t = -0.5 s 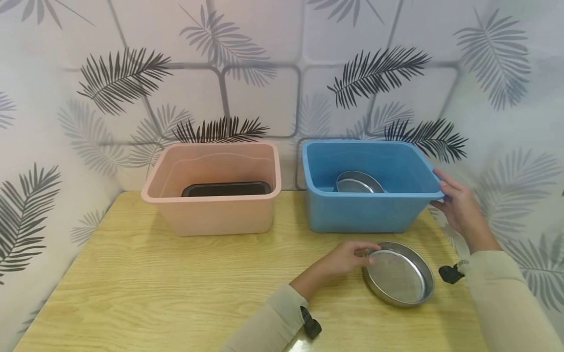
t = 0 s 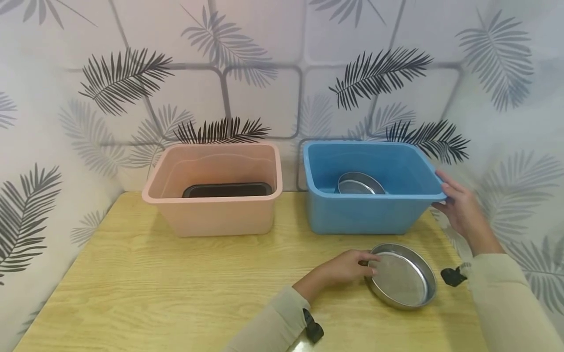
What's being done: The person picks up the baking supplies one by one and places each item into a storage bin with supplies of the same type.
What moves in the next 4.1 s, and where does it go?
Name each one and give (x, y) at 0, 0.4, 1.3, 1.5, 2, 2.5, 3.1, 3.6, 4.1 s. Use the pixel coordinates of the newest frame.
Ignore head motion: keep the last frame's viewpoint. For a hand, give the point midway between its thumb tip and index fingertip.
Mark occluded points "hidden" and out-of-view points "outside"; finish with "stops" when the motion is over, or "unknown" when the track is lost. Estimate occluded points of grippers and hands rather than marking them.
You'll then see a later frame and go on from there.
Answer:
round silver metal cake pan: (400, 277) (395, 276) (394, 270) (399, 264) (404, 243) (404, 210) (392, 178) (381, 166) (376, 169)
left hand: (373, 257) (369, 249) (369, 244) (370, 238) (373, 218) (372, 188) (364, 160) (356, 152) (354, 157)

